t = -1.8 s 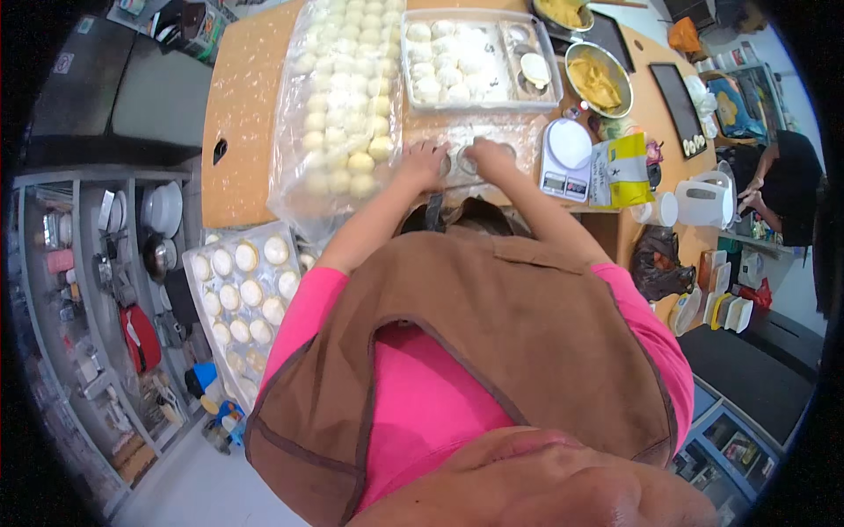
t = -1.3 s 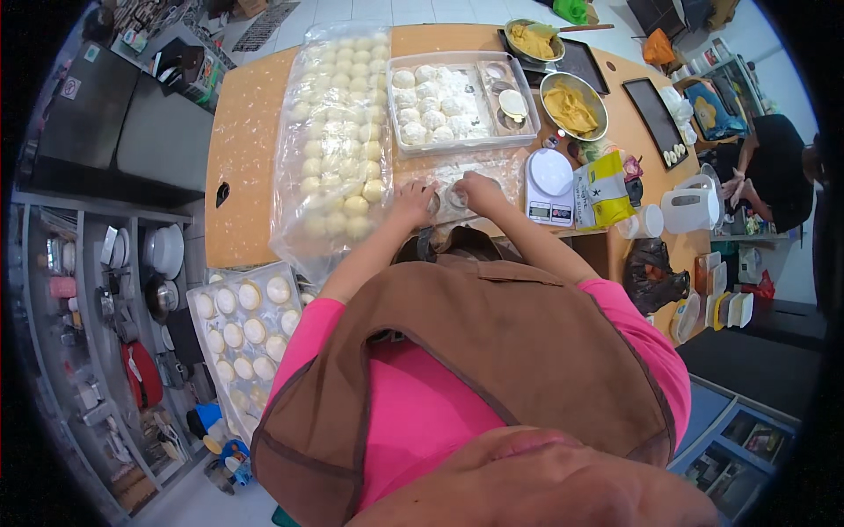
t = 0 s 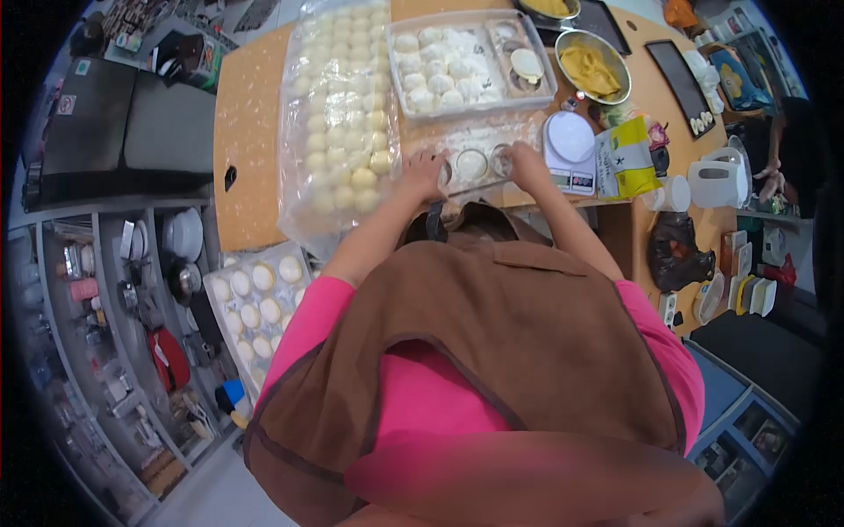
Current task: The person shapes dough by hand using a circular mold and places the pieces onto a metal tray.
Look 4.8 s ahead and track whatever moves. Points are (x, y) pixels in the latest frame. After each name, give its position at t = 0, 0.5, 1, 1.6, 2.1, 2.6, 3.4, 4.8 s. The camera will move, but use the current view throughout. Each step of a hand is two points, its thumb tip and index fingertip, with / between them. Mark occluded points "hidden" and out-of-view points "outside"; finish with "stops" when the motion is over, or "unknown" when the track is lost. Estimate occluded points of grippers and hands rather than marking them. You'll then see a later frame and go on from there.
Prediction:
clear three-hole mold plate: (471, 166) (471, 166) (471, 166) (471, 166) (471, 166) (471, 166) (334, 263) (340, 468)
small clear round dough press: (502, 159) (468, 163) (468, 164) (472, 163) (468, 165) (529, 109) (520, 140) (520, 140)
floured dough piece: (471, 165) (471, 165) (471, 165) (471, 165) (471, 165) (471, 165) hidden (304, 349)
left hand: (446, 198)/(445, 147) (442, 196)/(444, 148) (441, 194)/(444, 147) (443, 191)/(444, 149) (441, 186)/(446, 150) (443, 180)/(438, 149) (396, 275)/(345, 278) (378, 448)/(360, 463)
right hand: (512, 161)/(502, 153) (478, 161)/(469, 158) (472, 162)/(468, 161) (479, 160)/(471, 158) (473, 161)/(467, 160) (532, 114)/(530, 98) (470, 185)/(449, 154) (297, 344)/(294, 340)

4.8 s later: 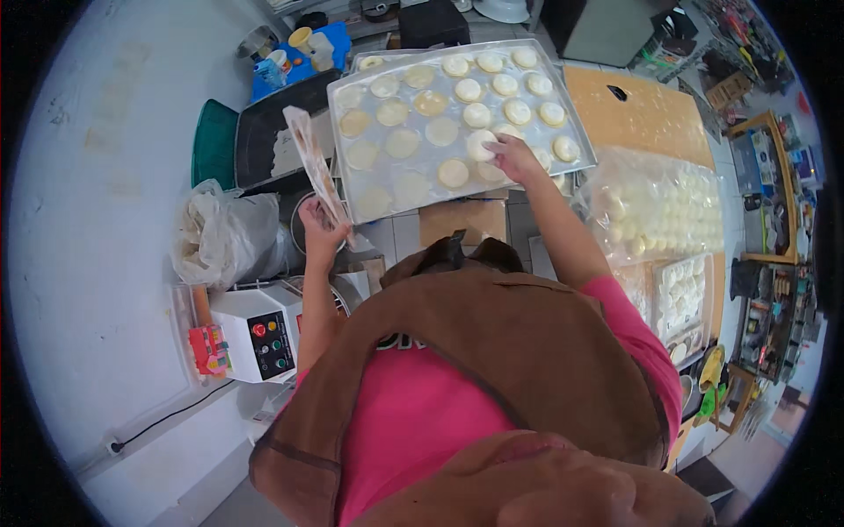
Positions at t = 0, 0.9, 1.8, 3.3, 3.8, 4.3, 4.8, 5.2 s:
clear three-hole mold plate: (318, 169) (290, 214) (522, 146) (628, 315) stops
small clear round dough press: (635, 354) (635, 354) (635, 354) (635, 354) (635, 354) (634, 357) (635, 326) (631, 314)
floured dough piece: (481, 145) (442, 132) (461, 137) hidden hidden hidden hidden hidden
floured dough piece: hidden hidden hidden (668, 323) (621, 308) stops
left hand: (349, 221)/(318, 195) (326, 251)/(295, 234) (474, 198)/(475, 150) (605, 280)/(622, 284) (604, 282)/(624, 284) (600, 287)/(632, 288) stops
right hand: (489, 138)/(484, 132) (441, 134)/(449, 116) (663, 257)/(677, 255) (668, 319)/(669, 313) (617, 311)/(626, 305) (633, 357)/(641, 352) (634, 335)/(640, 329) (626, 320)/(629, 314)

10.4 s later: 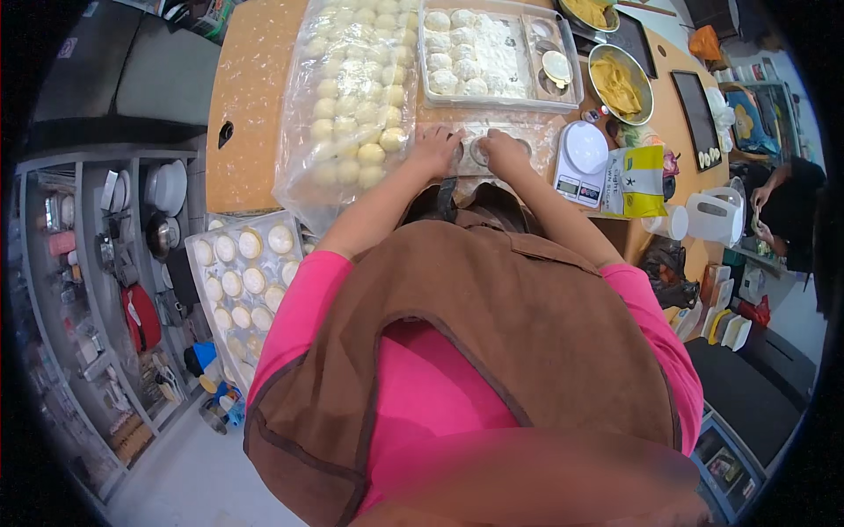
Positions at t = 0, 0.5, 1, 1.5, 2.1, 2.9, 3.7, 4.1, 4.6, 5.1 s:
clear three-hole mold plate: (483, 153) (483, 153) (483, 153) (483, 153) (477, 127) (328, 320) (297, 433) (326, 450) (357, 468) (348, 468)
small clear round dough press: (481, 150) (491, 143) (482, 151) (512, 130) (544, 143) stops
floured dough piece: (480, 153) (480, 153) (480, 153) (480, 153) (480, 153) (472, 150) (388, 191) (266, 327) (262, 332) (260, 336)
left hand: (451, 168)/(462, 129) (449, 157)/(461, 129) (448, 151)/(462, 129) (449, 154)/(461, 129) (450, 165)/(439, 118) (384, 328)/(328, 340) (335, 415)/(310, 436) (362, 434)/(343, 453) (385, 450)/(376, 468) (378, 450)/(366, 469)
right hand: (491, 150)/(486, 148) (501, 141)/(491, 132) (490, 148)/(484, 147) (517, 135)/(515, 121) (546, 140)/(547, 130) (478, 142)/(469, 133) (384, 199)/(370, 192) (263, 332)/(258, 325) (258, 340)/(254, 333) (264, 340)/(242, 332)

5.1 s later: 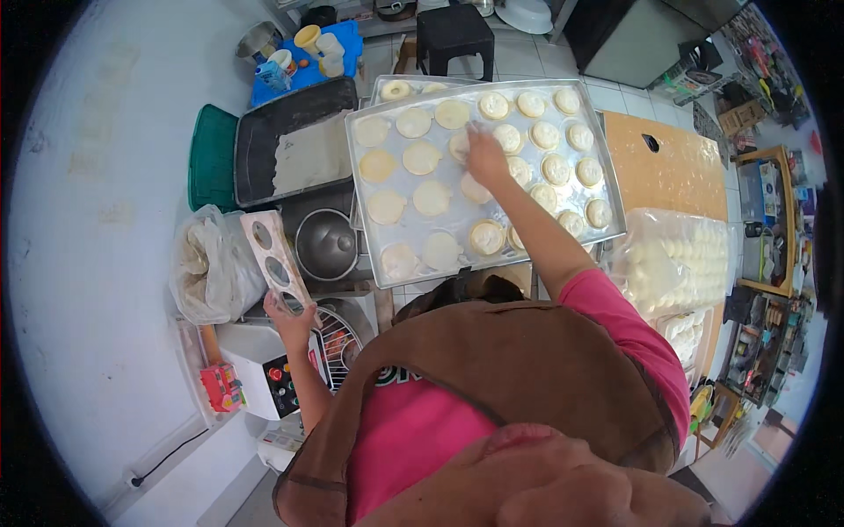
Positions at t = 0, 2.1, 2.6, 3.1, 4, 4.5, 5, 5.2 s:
clear three-hole mold plate: (277, 269) (638, 372) stops
small clear round dough press: (631, 399) (631, 399) (631, 399) (629, 387) (625, 364) (624, 367) (624, 364) (631, 366)
floured dough piece: hidden (656, 355) (655, 365) (616, 359) stops
left hand: (310, 304)/(270, 287) (599, 342)/(624, 337) (604, 342)/(630, 342) (605, 342)/(634, 344) (615, 338)/(632, 343) stops
right hand: (457, 151)/(468, 123) (659, 365)/(666, 356) (653, 367)/(662, 358) (634, 391)/(642, 385) (623, 371)/(627, 364) (622, 375)/(628, 367) (621, 370)/(624, 364) (628, 374)/(633, 367)

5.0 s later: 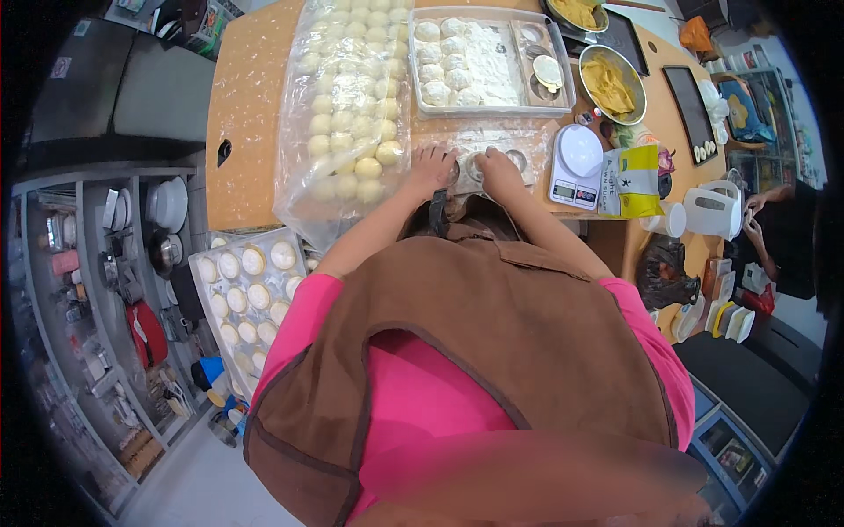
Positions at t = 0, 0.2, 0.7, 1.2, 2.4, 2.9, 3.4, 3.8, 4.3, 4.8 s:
small clear round dough press: (479, 165) (482, 157) (477, 167) (480, 166) (478, 165) (479, 164) (476, 165) (477, 166) (495, 155) (475, 166)
left hand: (445, 171)/(455, 147) (443, 170)/(454, 147) (444, 170)/(456, 146) (448, 182)/(457, 145) (447, 180)/(453, 145) (446, 173)/(452, 145) (444, 189)/(453, 145) (446, 184)/(455, 146) stops
right hand: (489, 167)/(481, 161) (494, 158)/(486, 149) (487, 165)/(481, 161) (489, 163)/(483, 157) (486, 165)/(481, 161) (493, 160)/(484, 154) (488, 166)/(482, 163) (487, 165)/(480, 162) (504, 152)/(494, 143) (488, 165)/(480, 162)

